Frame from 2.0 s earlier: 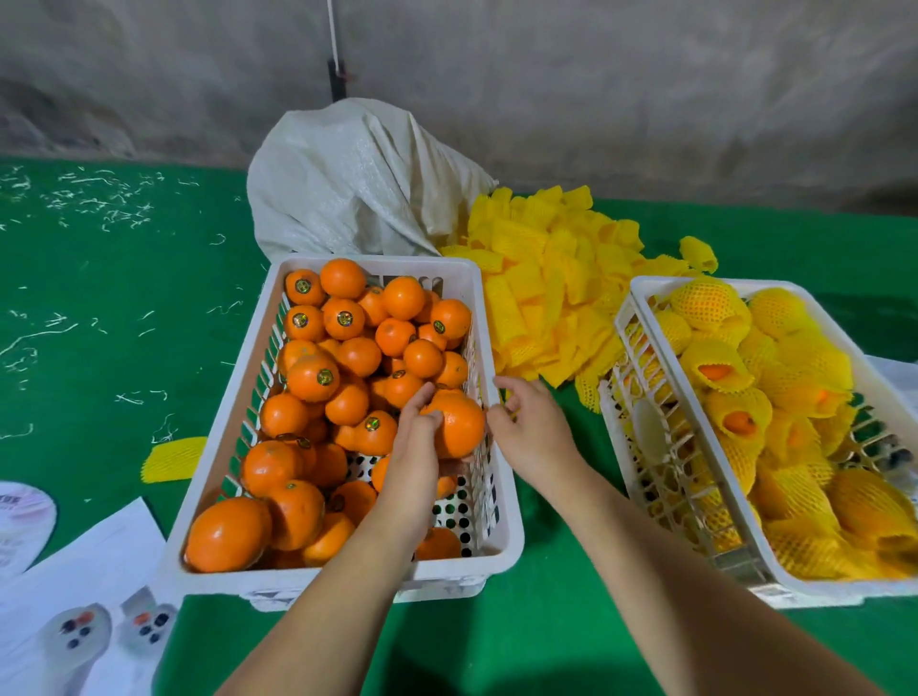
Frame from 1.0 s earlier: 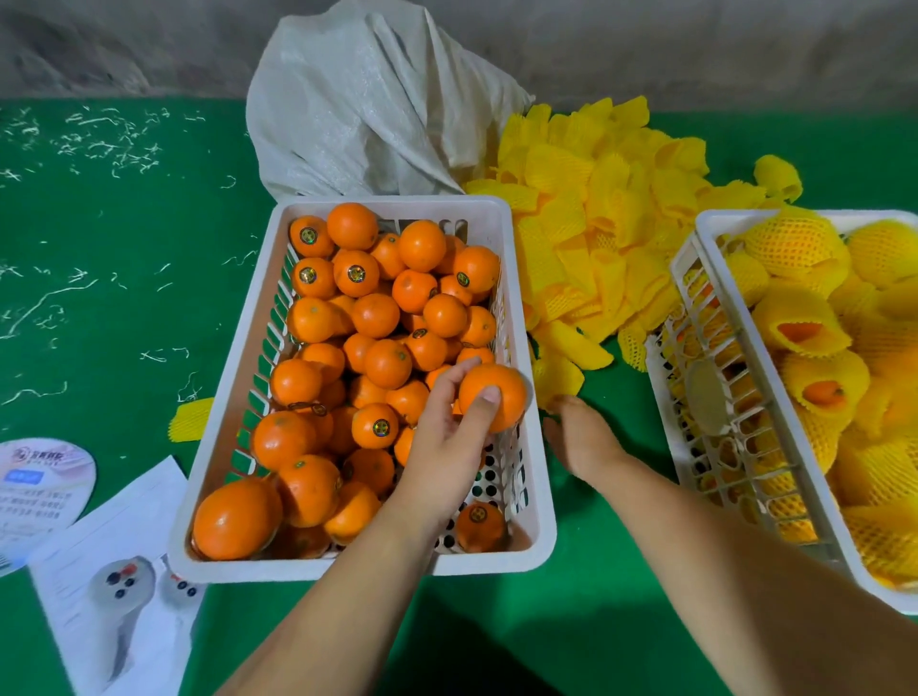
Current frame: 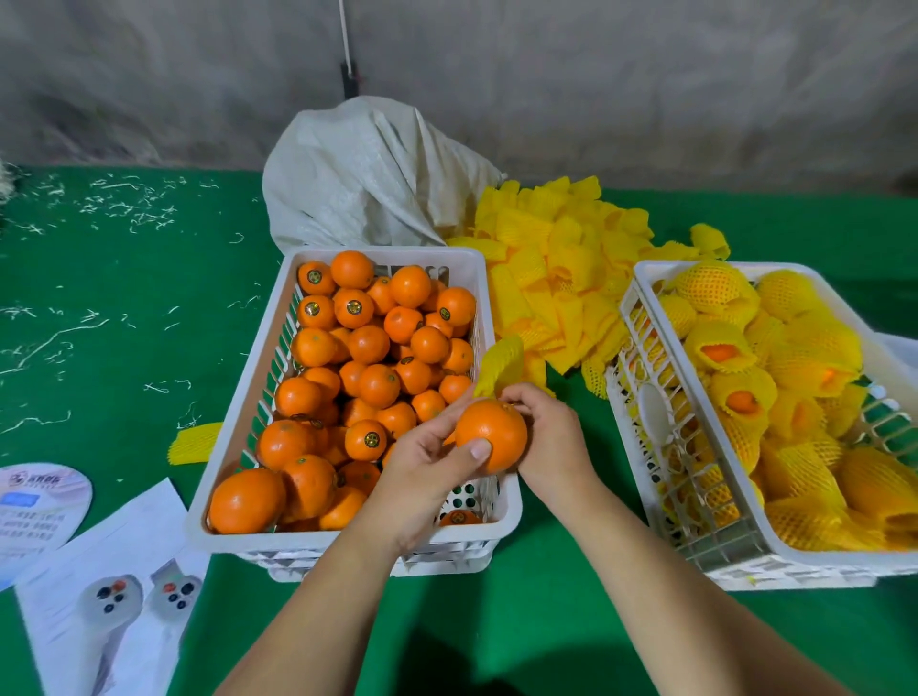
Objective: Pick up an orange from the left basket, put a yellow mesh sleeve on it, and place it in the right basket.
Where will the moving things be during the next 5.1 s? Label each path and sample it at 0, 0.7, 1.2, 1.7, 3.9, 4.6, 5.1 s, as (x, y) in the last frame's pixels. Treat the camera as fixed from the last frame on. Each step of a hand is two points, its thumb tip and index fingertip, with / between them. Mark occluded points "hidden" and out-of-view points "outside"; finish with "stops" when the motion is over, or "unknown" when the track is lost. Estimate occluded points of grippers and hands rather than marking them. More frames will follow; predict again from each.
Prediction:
orange: (491, 435) (438, 413) (470, 432) (444, 412) (746, 340) (777, 317) (777, 317)
yellow mesh sleeve: (501, 367) (466, 384) (472, 382) (446, 385) (748, 337) (780, 317) (780, 317)
left hand: (492, 430)/(486, 392) (438, 390)/(431, 390) (500, 426)/(479, 386) (452, 411)/(436, 380) unknown
right hand: (482, 421)/(484, 400) (474, 409)/(476, 394) (461, 383)/(474, 400) (468, 438)/(471, 402) (738, 327)/(766, 328) (659, 410)/(697, 359) (651, 429)/(667, 367)

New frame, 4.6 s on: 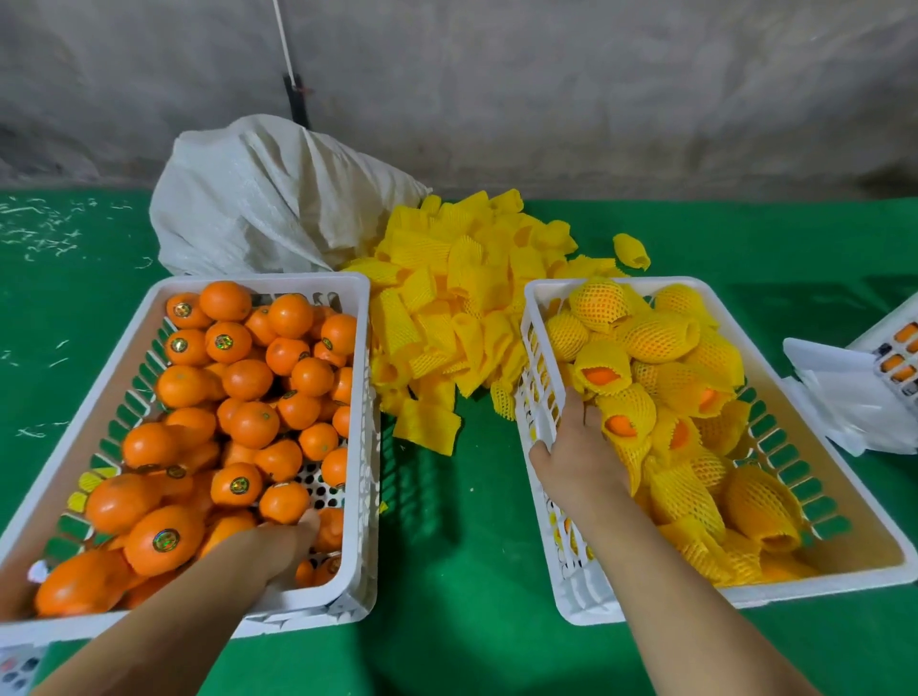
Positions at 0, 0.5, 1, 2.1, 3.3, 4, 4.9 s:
orange: hidden (282, 460) (375, 444) (374, 480) (332, 485) (339, 493) (354, 479)
yellow mesh sleeve: (427, 423) (427, 423) (427, 423) (389, 431) (390, 463) (393, 451) (360, 421)
right hand: (535, 439)/(573, 384) (528, 460)/(544, 394) (443, 491)/(437, 461) (386, 433)/(389, 414) (379, 472)/(386, 480) (380, 482)/(391, 465) (383, 447)/(373, 439)

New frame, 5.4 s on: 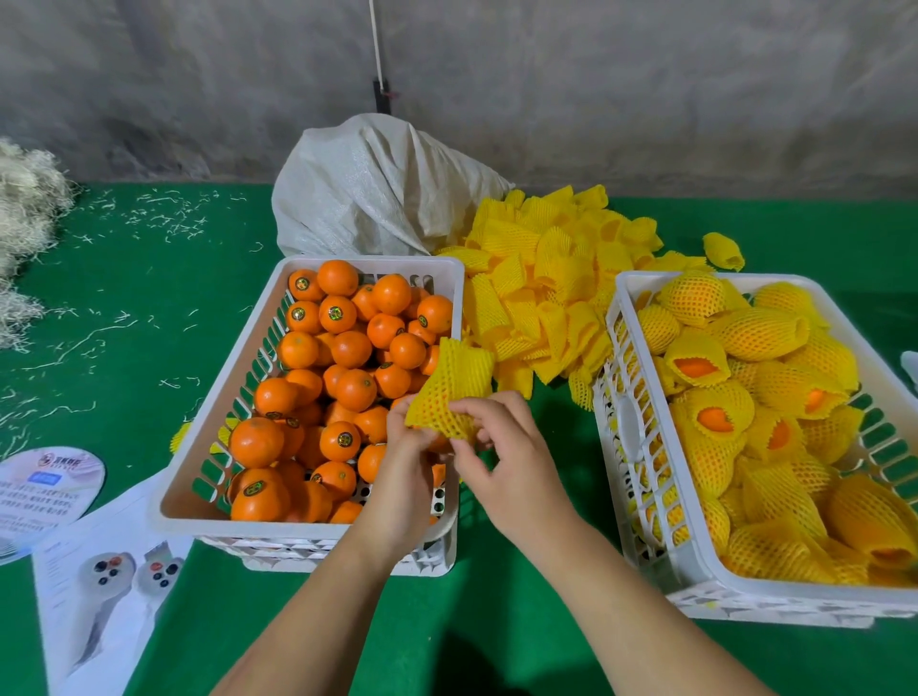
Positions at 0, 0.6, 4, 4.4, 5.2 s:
orange: (439, 422) (447, 416) (763, 491) stops
yellow mesh sleeve: (450, 387) (453, 398) (763, 490) stops
orange: hidden hidden (402, 500) (404, 499) (440, 414)
left hand: (443, 431)/(437, 397) (463, 416)/(426, 397) (408, 508)/(395, 468) (417, 526)/(409, 477) (472, 418)/(431, 377)
right hand: (459, 438)/(456, 403) (476, 433)/(481, 402) (592, 429)/(586, 359) (585, 370)/(575, 331) (555, 363)/(559, 357)

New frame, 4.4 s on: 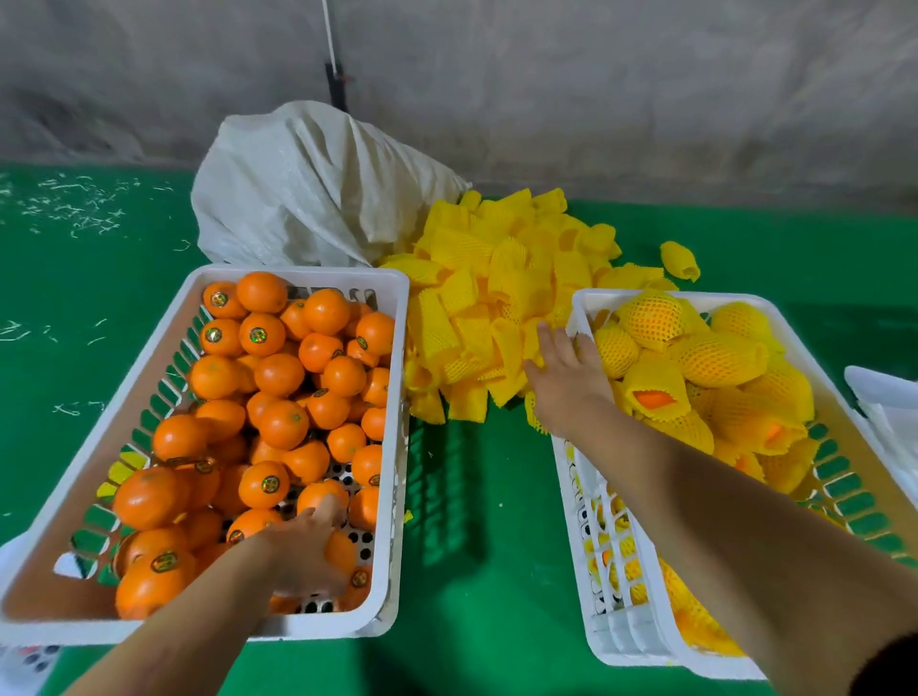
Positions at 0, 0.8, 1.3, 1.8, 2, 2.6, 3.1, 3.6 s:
orange: (336, 554) (358, 486) (420, 513) (395, 501) (379, 498) (385, 478) (405, 494) (393, 485)
yellow mesh sleeve: hidden (493, 397) (443, 459) (415, 448) (387, 465) (394, 459) (407, 487) (395, 485)
left hand: (350, 587)/(343, 526) (403, 484)/(354, 433) (440, 527)/(423, 457) (419, 489)/(364, 443) (406, 485)/(386, 441) (379, 472)/(382, 454) (437, 519)/(391, 457) (420, 499)/(390, 466)
right hand: (540, 397)/(531, 354) (506, 398)/(510, 390) (444, 466)/(439, 445) (436, 461)/(435, 451) (409, 509)/(407, 469) (440, 509)/(444, 499) (449, 501)/(449, 480) (442, 511)/(436, 451)

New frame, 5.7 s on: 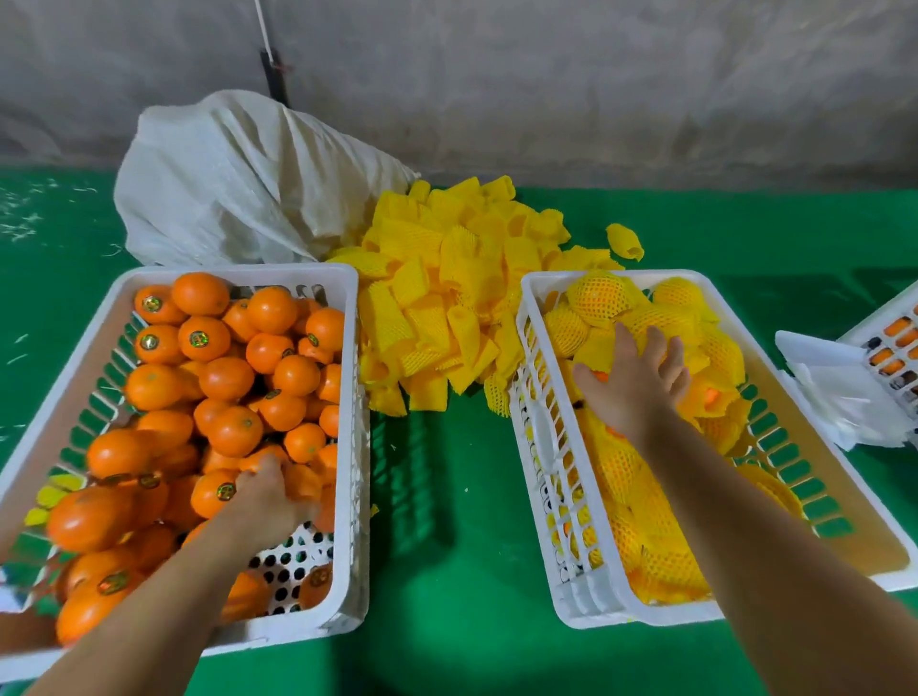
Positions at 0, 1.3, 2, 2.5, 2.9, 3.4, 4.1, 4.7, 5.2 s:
orange: (298, 485) (391, 413) (437, 474) (435, 459) (411, 463) (378, 443) (382, 438) (394, 457) (376, 441)
yellow mesh sleeve: hidden (455, 380) (459, 416) (443, 408) (423, 407) (407, 399) (377, 387) (407, 411) (390, 400)
left hand: (324, 502)/(287, 470) (425, 436)/(380, 385) (463, 506)/(434, 431) (458, 482)/(427, 413) (446, 478)/(404, 403) (415, 446)/(368, 396) (410, 450)/(367, 388) (414, 458)/(381, 409) (395, 442)/(360, 403)
right hand: (574, 365)/(619, 328) (466, 386)/(477, 417) (475, 435)/(477, 429) (464, 441)/(459, 426) (457, 437)/(465, 419) (451, 446)/(446, 432) (424, 412)/(398, 401) (451, 427)/(435, 416) (438, 434)/(438, 415)

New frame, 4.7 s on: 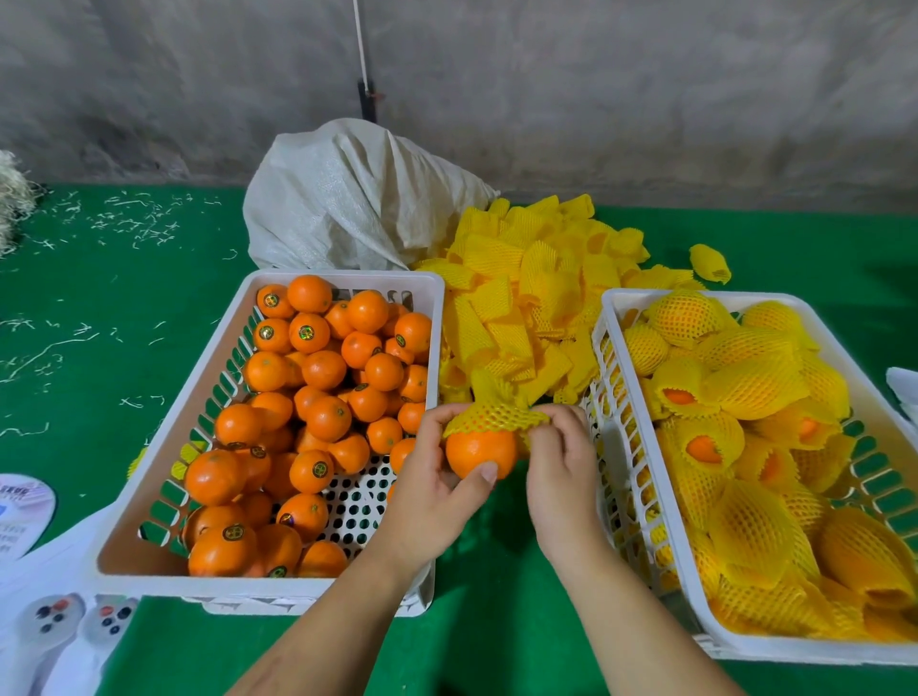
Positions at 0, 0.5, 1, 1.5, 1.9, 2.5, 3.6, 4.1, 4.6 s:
orange: (482, 448) (466, 431) (453, 423) (468, 422) (456, 423) (484, 433) (615, 478) (790, 562) (760, 531)
yellow mesh sleeve: (493, 408) (477, 397) (473, 411) (478, 407) (465, 415) (491, 427) (615, 475) (791, 558) (760, 529)
left hand: (500, 451)/(470, 404) (484, 434)/(452, 396) (464, 419)/(437, 398) (491, 437)/(456, 396) (473, 443)/(433, 395) (494, 459)/(459, 426) (470, 472)/(446, 402) unknown
right hand: (533, 427)/(518, 415) (517, 435)/(520, 416) (488, 464)/(488, 450) (505, 435)/(497, 418) (489, 450)/(504, 406) (455, 455)/(458, 419) (565, 498)/(620, 424) (665, 551)/(675, 525) (587, 525)/(629, 439)

